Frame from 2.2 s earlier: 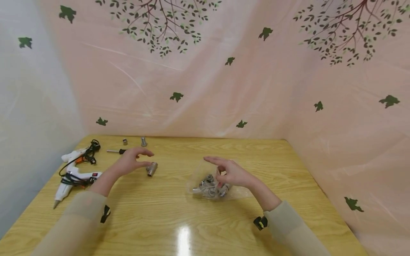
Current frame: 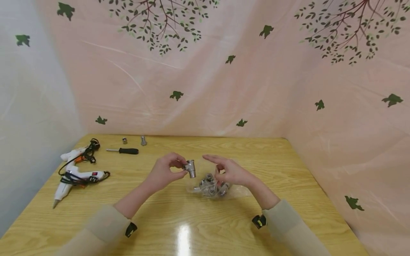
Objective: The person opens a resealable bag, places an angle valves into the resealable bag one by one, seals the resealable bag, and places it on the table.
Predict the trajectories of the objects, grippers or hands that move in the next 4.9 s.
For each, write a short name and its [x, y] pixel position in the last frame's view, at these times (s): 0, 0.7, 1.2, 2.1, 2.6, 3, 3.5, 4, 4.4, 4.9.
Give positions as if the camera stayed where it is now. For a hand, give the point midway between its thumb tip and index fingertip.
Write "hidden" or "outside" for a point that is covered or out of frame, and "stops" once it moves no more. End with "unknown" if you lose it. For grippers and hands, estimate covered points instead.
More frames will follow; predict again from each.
silver metal angle valve: [191, 169] [210, 181] hidden hidden hidden hidden hidden hidden hidden hidden
clear resealable bag of valves: [211, 184] [214, 185] [214, 185] [214, 182] [216, 175] [208, 161] [202, 162] [202, 164] [200, 167] [200, 167]
left hand: [188, 169] [206, 180] [200, 184] [202, 189] [194, 182] [183, 140] [179, 139] [181, 143] stops
right hand: [208, 166] [208, 164] [209, 164] [198, 158] [213, 142] [235, 128] [232, 139] [216, 134] [186, 142] [185, 145]

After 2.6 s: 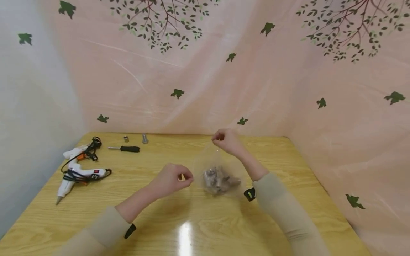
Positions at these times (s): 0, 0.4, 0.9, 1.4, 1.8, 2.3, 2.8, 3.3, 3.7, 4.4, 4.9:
clear resealable bag of valves: [217, 173] [208, 159] [203, 160] [203, 162] [200, 165] stops
left hand: [194, 180] [183, 138] [180, 137] [182, 142] [182, 143] [183, 143] [181, 143] [181, 143] [185, 145] [183, 143] [178, 143]
right hand: [213, 140] [235, 127] [233, 137] [216, 132] [187, 140] [186, 143] [197, 143] [210, 144] [216, 145] [240, 145] [226, 157]

